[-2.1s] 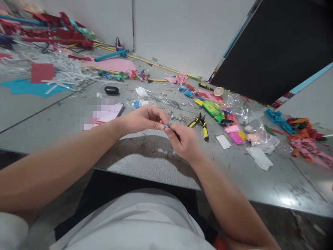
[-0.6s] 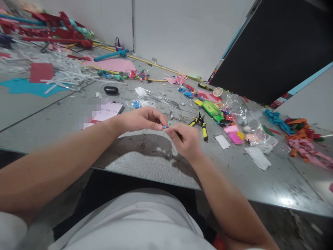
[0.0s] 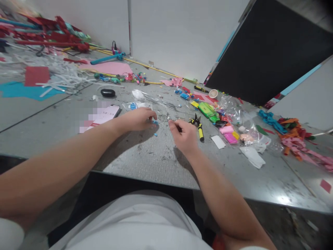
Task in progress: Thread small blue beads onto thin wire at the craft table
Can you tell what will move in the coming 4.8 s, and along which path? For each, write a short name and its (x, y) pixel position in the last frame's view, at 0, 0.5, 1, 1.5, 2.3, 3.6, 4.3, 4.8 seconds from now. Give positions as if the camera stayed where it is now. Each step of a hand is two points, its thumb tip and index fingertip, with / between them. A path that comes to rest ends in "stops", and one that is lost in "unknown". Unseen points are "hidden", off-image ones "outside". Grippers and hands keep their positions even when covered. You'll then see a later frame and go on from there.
larger blue bead-like piece: (156, 123) (161, 124) (163, 127) (163, 128) hidden hidden (150, 123) hidden
left hand: (154, 126)/(155, 123) (159, 127)/(160, 125) (163, 131)/(164, 129) (163, 131)/(162, 129) (156, 122)/(156, 119) (164, 126)/(161, 127) (146, 119)/(136, 111) (163, 127)/(159, 128)
right hand: (169, 121)/(174, 134) (165, 126)/(166, 130) (164, 129)/(165, 134) (165, 130)/(167, 133) (166, 126)/(167, 132) (162, 127)/(164, 132) (165, 125)/(167, 136) (163, 129)/(158, 125)

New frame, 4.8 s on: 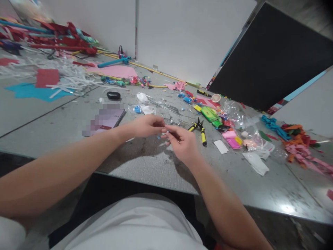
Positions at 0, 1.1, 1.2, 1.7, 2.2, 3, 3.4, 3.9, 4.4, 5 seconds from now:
small blue bead: (159, 138) (159, 138) (159, 138) (159, 138) (159, 138) (159, 138) (159, 138) (159, 138) (164, 126) (165, 128)
left hand: (166, 130)/(163, 131) (168, 135)/(163, 138) (167, 137)/(162, 139) (166, 137)/(161, 140) (166, 138)/(161, 139) (166, 142)/(159, 142) (164, 135)/(160, 135) (157, 138)/(159, 139) (163, 128)/(164, 127) (166, 134)/(163, 130)
right hand: (167, 133)/(162, 128) (163, 135)/(167, 136) (162, 136)/(167, 137) (164, 136)/(162, 135) (166, 136)/(164, 137) (163, 139)/(166, 138) (167, 129)/(169, 134) (163, 140)/(160, 141) (173, 137)/(173, 134) (170, 137)/(169, 141)

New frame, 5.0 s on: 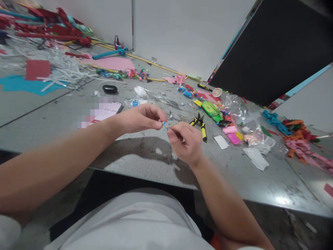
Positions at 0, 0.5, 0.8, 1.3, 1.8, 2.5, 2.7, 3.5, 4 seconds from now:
small blue bead: (163, 123) (165, 127) (165, 127) (165, 127) (165, 128) (164, 130) (163, 131) (162, 134) (158, 131)
left hand: (164, 129)/(161, 125) (165, 133)/(163, 128) (165, 133)/(162, 127) (165, 133)/(161, 128) (165, 135)/(162, 129) (164, 135)/(163, 132) (163, 136)/(163, 133) (161, 137)/(166, 138) (157, 133)/(157, 132)
right hand: (169, 132)/(168, 136) (166, 133)/(165, 136) (166, 132)/(165, 136) (166, 132)/(164, 136) (166, 132)/(165, 136) (164, 134)/(166, 138) (163, 136)/(165, 138) (160, 138)/(169, 143) (185, 119)/(176, 129)

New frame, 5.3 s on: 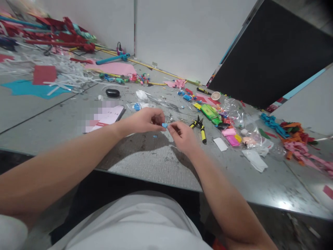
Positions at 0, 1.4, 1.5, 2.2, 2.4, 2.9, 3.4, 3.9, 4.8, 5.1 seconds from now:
larger blue bead-like piece: (164, 125) (167, 127) (167, 127) (166, 131) (165, 130) (159, 115) (157, 115) (159, 115) (167, 125) (164, 124)
left hand: (165, 131)/(161, 124) (166, 130)/(166, 128) (166, 130)/(167, 127) (166, 134)/(164, 133) (164, 131)/(164, 130) (161, 119)/(158, 119) (160, 118)/(156, 118) (161, 118)/(159, 117) (167, 129)/(166, 126) (165, 127)/(162, 125)
right hand: (167, 126)/(168, 131) (177, 122)/(178, 128) (180, 121)/(179, 129) (168, 131)/(169, 134) (181, 120)/(181, 128) (234, 108)/(232, 113) (241, 112)/(239, 121) (212, 109)/(212, 115) (166, 129)/(167, 133) (173, 126)/(176, 131)

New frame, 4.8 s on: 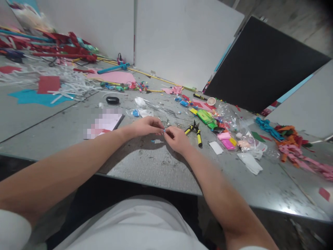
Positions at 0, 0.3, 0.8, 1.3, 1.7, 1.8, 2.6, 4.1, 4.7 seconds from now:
larger blue bead-like piece: (164, 130) (162, 129) (157, 128) (153, 127) hidden hidden hidden hidden hidden
left hand: (165, 134)/(163, 131) (163, 132)/(159, 130) (152, 127)/(154, 125) (153, 123)/(153, 123) (155, 144)/(156, 139) (154, 144)/(155, 141) (154, 139)/(156, 137) (155, 140)/(157, 139) (158, 128)/(156, 130)
right hand: (164, 134)/(165, 137) (171, 131)/(173, 135) (168, 129)/(170, 132) (158, 123)/(159, 126) (165, 121)/(164, 120) (167, 121)/(166, 119) (161, 127)/(158, 126) (159, 123)/(162, 129) (158, 126)/(156, 126)

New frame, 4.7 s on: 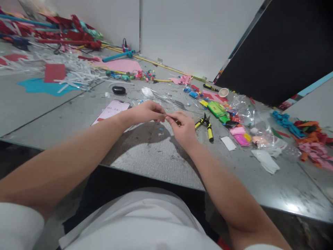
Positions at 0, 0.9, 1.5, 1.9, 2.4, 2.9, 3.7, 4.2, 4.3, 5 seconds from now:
left hand: (166, 119)/(164, 122) (169, 117)/(168, 119) (157, 116)/(157, 118) (154, 118)/(153, 120) (159, 123)/(154, 125) (157, 121)/(155, 123) unknown
right hand: (166, 117)/(164, 117) (168, 117)/(165, 116) (175, 114)/(173, 118) (166, 118)/(166, 122) (166, 117)/(168, 124) (169, 116)/(167, 121) (167, 116)/(164, 116) (168, 118)/(162, 116) (167, 118)/(163, 117) (161, 126)/(165, 124)

